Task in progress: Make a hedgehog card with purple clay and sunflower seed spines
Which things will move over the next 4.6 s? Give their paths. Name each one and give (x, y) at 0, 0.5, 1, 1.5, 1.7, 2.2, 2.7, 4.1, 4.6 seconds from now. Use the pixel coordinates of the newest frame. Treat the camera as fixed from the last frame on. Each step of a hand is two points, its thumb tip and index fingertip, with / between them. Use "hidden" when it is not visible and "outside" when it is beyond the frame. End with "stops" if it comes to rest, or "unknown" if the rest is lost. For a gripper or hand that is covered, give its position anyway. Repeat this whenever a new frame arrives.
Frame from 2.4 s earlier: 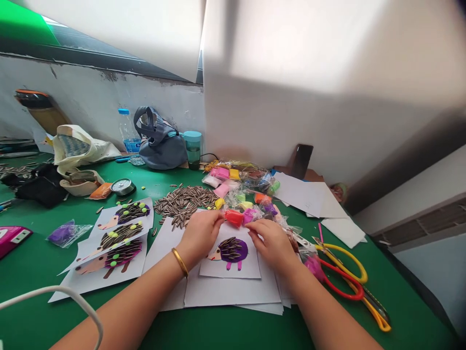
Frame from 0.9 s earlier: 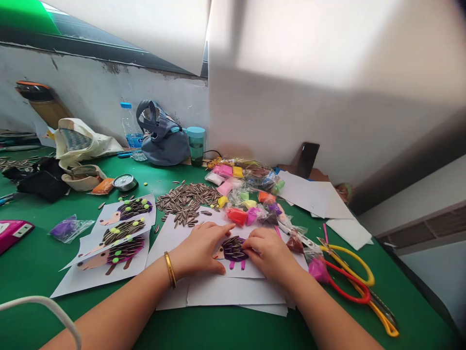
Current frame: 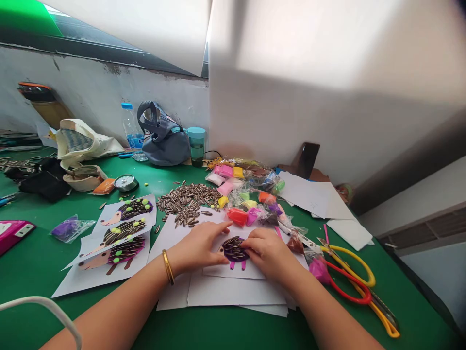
striped sunflower seed: hidden hidden (239, 234) (240, 244) (239, 246) hidden hidden (246, 236) (248, 238)
left hand: (227, 258)/(234, 224) (209, 215)/(210, 218) (234, 235)/(236, 233) (240, 246)/(238, 249) (242, 250)/(235, 254) (243, 254)/(235, 260) (240, 251)/(235, 257) (238, 247)/(237, 238) (225, 270)/(235, 229)
right hand: (248, 248)/(241, 248) (254, 237)/(246, 238) (248, 242)/(242, 235) (246, 248)/(240, 249) (246, 250)/(240, 253) (246, 254)/(244, 262) (246, 252)/(244, 260) (254, 237)/(247, 235) (254, 237)/(249, 238)

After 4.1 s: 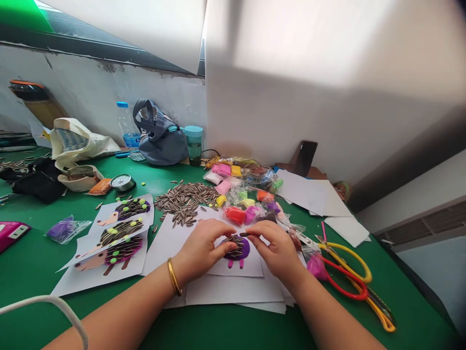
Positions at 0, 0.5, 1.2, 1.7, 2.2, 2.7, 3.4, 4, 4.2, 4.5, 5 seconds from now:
striped sunflower seed: hidden hidden hidden hidden hidden (211, 207) (245, 236) stops
left hand: (235, 246)/(235, 237) (223, 269)/(233, 228) (224, 270)/(233, 227) (224, 270)/(233, 227) (215, 226)/(221, 218) (203, 214)/(210, 212) (230, 255)/(236, 221) (219, 260)/(230, 221) stops
right hand: (251, 235)/(245, 234) (252, 236)/(247, 236) (248, 237)/(244, 239) (247, 238)/(243, 239) (252, 234)/(245, 233) (253, 232)/(245, 232) (251, 235)/(247, 235) (251, 238)/(249, 240) stops

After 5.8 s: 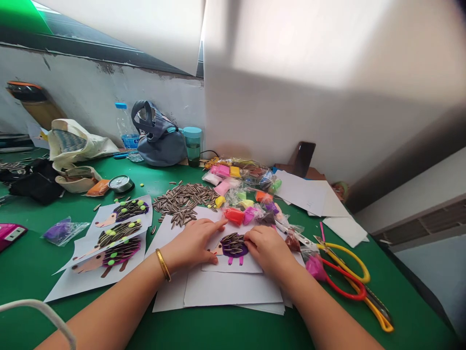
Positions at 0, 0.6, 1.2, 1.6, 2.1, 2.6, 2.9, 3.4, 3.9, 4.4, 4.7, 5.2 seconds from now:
striped sunflower seed: hidden hidden hidden (214, 206) (231, 223) (243, 237) (248, 241) (245, 243) (244, 243) hidden hidden hidden
left hand: (217, 260)/(229, 223) (198, 214)/(201, 214) (208, 216)/(212, 217) (206, 216)/(214, 211) (225, 223)/(227, 224) (231, 253)/(236, 218) (215, 263)/(227, 220) (216, 262)/(227, 219) (215, 262)/(227, 219) (208, 224)/(214, 209) (195, 213)/(197, 214) (191, 210)/(192, 213)
right hand: (247, 240)/(245, 243) (254, 234)/(247, 230) (251, 234)/(245, 232) (250, 234)/(244, 233) (250, 235)/(242, 229) (250, 237)/(245, 237) (256, 241)/(253, 244) (252, 244)/(250, 248) (249, 245)/(247, 249) (252, 238)/(252, 243) (255, 234)/(254, 240) (258, 236)/(251, 235)

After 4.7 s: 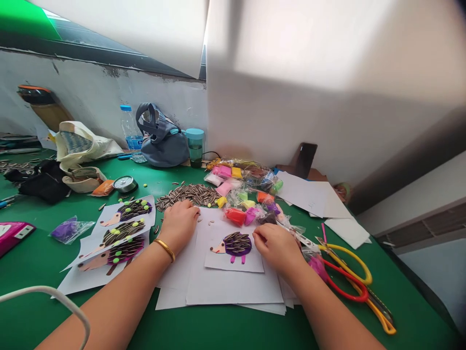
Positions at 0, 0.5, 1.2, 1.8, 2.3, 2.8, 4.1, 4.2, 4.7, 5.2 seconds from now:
striped sunflower seed: hidden hidden (216, 238) (214, 234) (237, 233) (237, 240) (236, 242) (236, 243) (238, 245) (244, 252)
left hand: (197, 213)/(199, 214) (193, 210)/(194, 213) (206, 212)/(210, 210) (210, 232)/(212, 236) (232, 233)/(230, 233) (239, 244)/(238, 256) (233, 246)/(232, 256) (237, 247)/(234, 257) (237, 248)/(232, 259) (242, 253)/(232, 260)
right hand: (256, 234)/(256, 240) (260, 237)/(252, 235) (252, 236)/(243, 233) (255, 233)/(248, 231) (245, 242)/(239, 235) (245, 247)/(235, 240) (240, 245)/(234, 247) (241, 246)/(235, 248) (243, 251)/(242, 260) (250, 253)/(252, 261)

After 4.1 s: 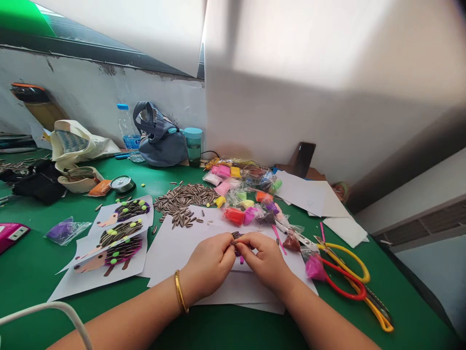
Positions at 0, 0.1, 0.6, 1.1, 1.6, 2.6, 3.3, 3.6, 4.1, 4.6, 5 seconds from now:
striped sunflower seed: (234, 242) (235, 243) (237, 245) (243, 252) (248, 239) (239, 244) (249, 252) (250, 255) (245, 250) stops
left hand: (232, 246)/(231, 256) (236, 247)/(233, 257) (236, 248)/(231, 259) (241, 253)/(231, 260) (241, 280)/(233, 280) (238, 246)/(236, 250) (219, 230)/(216, 234) stops
right hand: (239, 245)/(233, 247) (240, 246)/(234, 248) (242, 251)/(241, 260) (249, 253)/(251, 261) (257, 242)/(262, 253) (241, 246)/(238, 246) (259, 255)/(253, 254) (260, 254)/(253, 255) (250, 249)/(248, 252) stops

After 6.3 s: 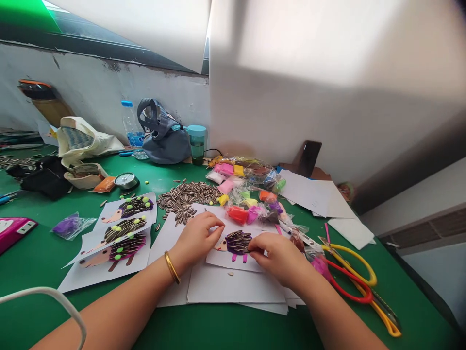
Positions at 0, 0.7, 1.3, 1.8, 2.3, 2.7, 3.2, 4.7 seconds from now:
left hand: (222, 227)/(225, 230) (220, 229)/(222, 233) (221, 229)/(222, 234) (221, 229)/(222, 234) (221, 229)/(222, 234) (211, 217)/(214, 218) (200, 214)/(209, 212) (236, 250)/(236, 258)
right hand: (255, 251)/(248, 253) (250, 253)/(250, 259) (248, 251)/(249, 257) (250, 252)/(250, 251) (249, 248)/(248, 253) (250, 246)/(250, 249) (266, 233)/(256, 226) (244, 249)/(238, 247)

